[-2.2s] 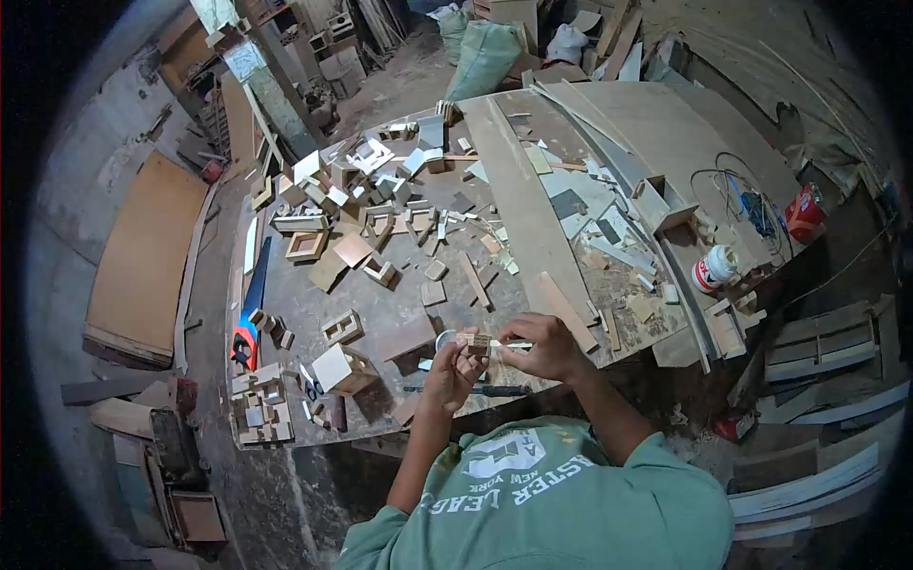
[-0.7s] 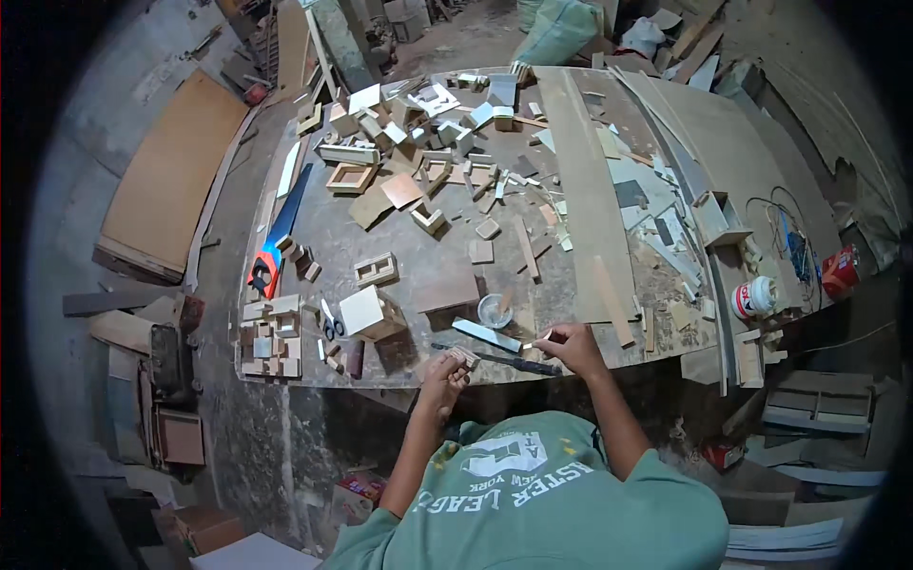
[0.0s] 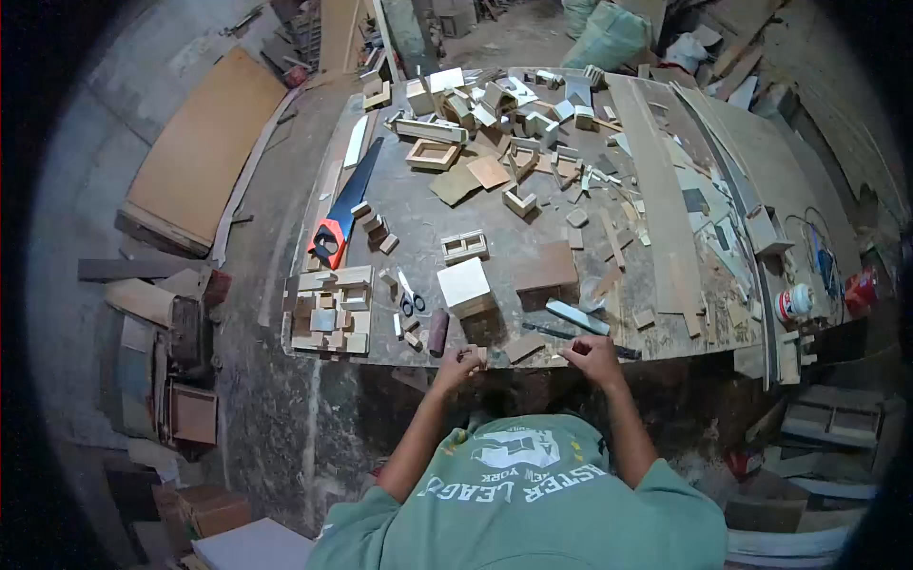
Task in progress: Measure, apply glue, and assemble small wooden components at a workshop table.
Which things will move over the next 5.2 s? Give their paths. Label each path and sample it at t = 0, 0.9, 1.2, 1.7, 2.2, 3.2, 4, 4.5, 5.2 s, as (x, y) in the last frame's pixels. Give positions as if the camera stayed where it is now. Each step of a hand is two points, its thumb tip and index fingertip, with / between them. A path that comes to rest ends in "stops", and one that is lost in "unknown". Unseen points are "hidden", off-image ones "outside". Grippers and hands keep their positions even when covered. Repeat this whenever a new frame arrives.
small wooden block assembly: (479, 355) (487, 355) (496, 342) stops
short thin wooden stick: (561, 356) (573, 396) (569, 398) (569, 396) (588, 388) hidden hidden hidden hidden
left hand: (479, 356)/(479, 349) (494, 338)/(481, 329) (476, 356)/(468, 342) (513, 376)/(516, 364) (516, 373)/(520, 364) (587, 354)/(587, 350) (666, 310)/(672, 305) (654, 333)/(662, 313) (646, 336)/(653, 319)
right hand: (564, 352)/(572, 352) (574, 402)/(574, 399) (577, 399)/(566, 397) (579, 393)/(581, 382) (595, 393)/(595, 389) (636, 339)/(638, 340) (697, 326)/(697, 323) (720, 309)/(721, 315) (730, 276)/(732, 269)

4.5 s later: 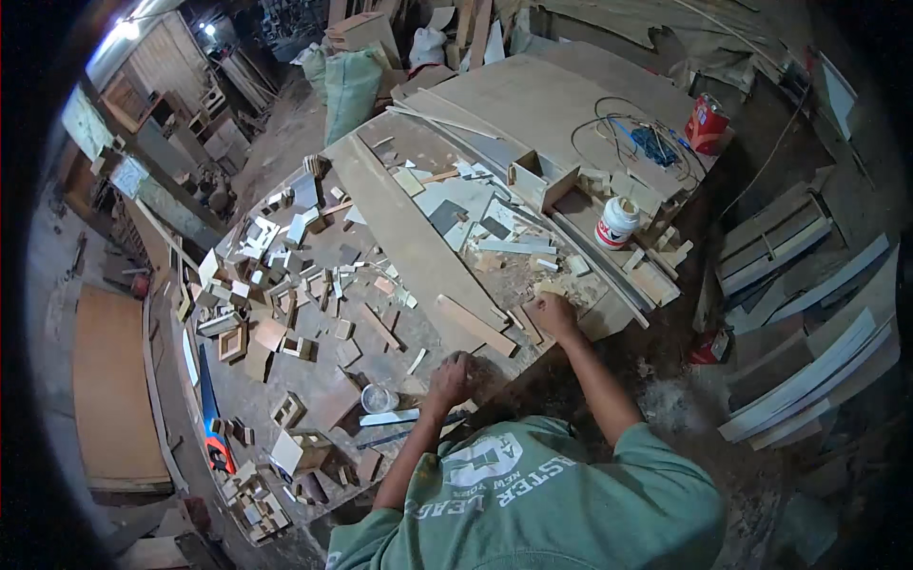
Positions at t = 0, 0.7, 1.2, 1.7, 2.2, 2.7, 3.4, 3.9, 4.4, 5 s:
long white wooden strip: (516, 248) (515, 246) (472, 269) (425, 369) (371, 421) (341, 483) (368, 519) (391, 519) (364, 510) (367, 499)
left hand: (473, 379)/(468, 356) (469, 385)/(467, 365) (476, 379)/(464, 350) (423, 370)/(437, 369) (359, 424)/(375, 427) (330, 483)/(344, 482) (355, 518)/(364, 519) (374, 523)/(382, 517) (348, 511)/(358, 510) (358, 490)/(371, 490)
right hand: (531, 304)/(539, 306) (534, 254)/(533, 243) (497, 277)/(499, 271) (461, 368)/(461, 352) (426, 374)/(427, 373) (387, 436)/(387, 441) (431, 496)/(431, 495) (473, 513)/(476, 512) (453, 423)/(452, 417) (454, 448)/(457, 437)

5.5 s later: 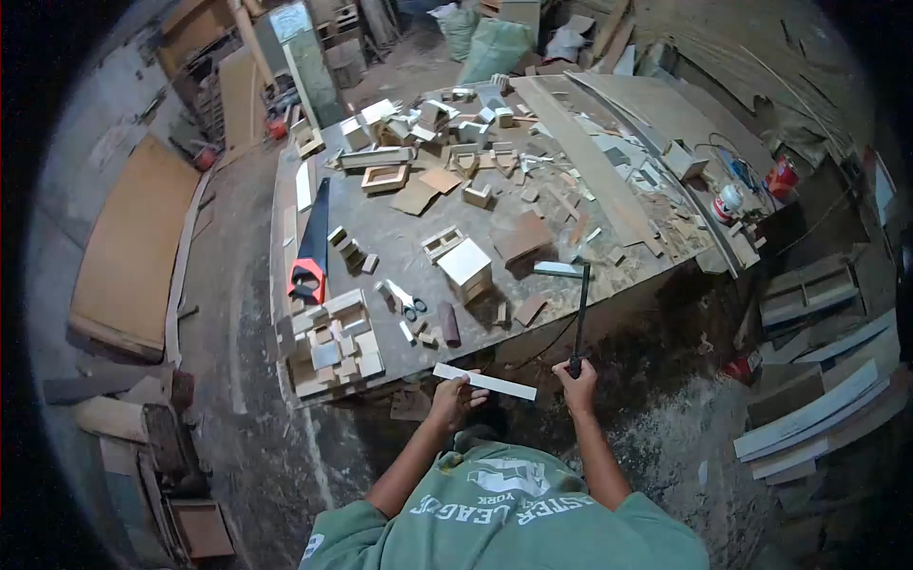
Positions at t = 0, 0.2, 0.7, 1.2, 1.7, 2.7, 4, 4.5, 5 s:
long white wooden strip: (485, 382) (442, 414) (364, 483) (299, 506) (287, 495) (265, 324) (294, 312) (289, 339) (278, 343)
thin black saw blade: (581, 319) (556, 352) (483, 406) (339, 405) (323, 433) (303, 417) (294, 383) (282, 402) (301, 387)
left hand: (464, 378)/(477, 375) (424, 417)/(436, 411) (346, 479)/(354, 474) (291, 507)/(295, 504) (282, 495)/(283, 491) (281, 341)/(280, 335) (286, 328)/(291, 322) (281, 348)/(293, 348) (283, 349)/(298, 347)
right hand: (558, 366)/(566, 369) (539, 401)/(545, 402) (489, 441)/(491, 438) (365, 440)/(367, 436) (332, 437)/(342, 436) (338, 418)/(340, 414) (318, 404)/(330, 407) (312, 418)/(316, 410) (315, 404)/(322, 404)

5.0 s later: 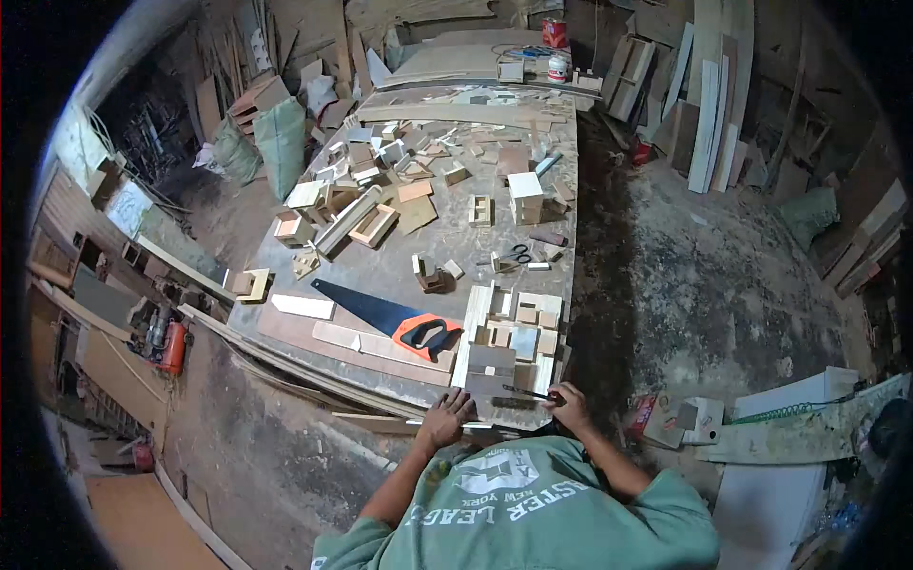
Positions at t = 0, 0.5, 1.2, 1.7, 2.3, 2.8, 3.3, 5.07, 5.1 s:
long white wooden strip: (449, 423) (461, 404) (481, 376) (483, 366) (499, 387) (501, 387) (509, 392) (530, 391) (531, 391)
thin black saw blade: (532, 395) (539, 355) (535, 325) (533, 325) (597, 371) (600, 377) (586, 380) (553, 414) (553, 414)
miniature wooden house model: (511, 342) (511, 342) (519, 292) stops
left hand: (460, 422)/(470, 399) (476, 410)/(482, 377) (492, 381)/(486, 349) (492, 369)/(488, 339) (510, 391)/(518, 368) (509, 401)/(511, 377) (504, 405)/(514, 386) (544, 404)/(551, 387) (543, 403)/(550, 387)
right hand: (546, 401)/(552, 390) (552, 373)/(557, 360) (552, 345)/(556, 332) (554, 343)/(556, 326) (597, 373)/(595, 365) (597, 385)/(595, 379) (568, 410)/(568, 402) (540, 432)/(556, 410) (539, 432)/(557, 409)

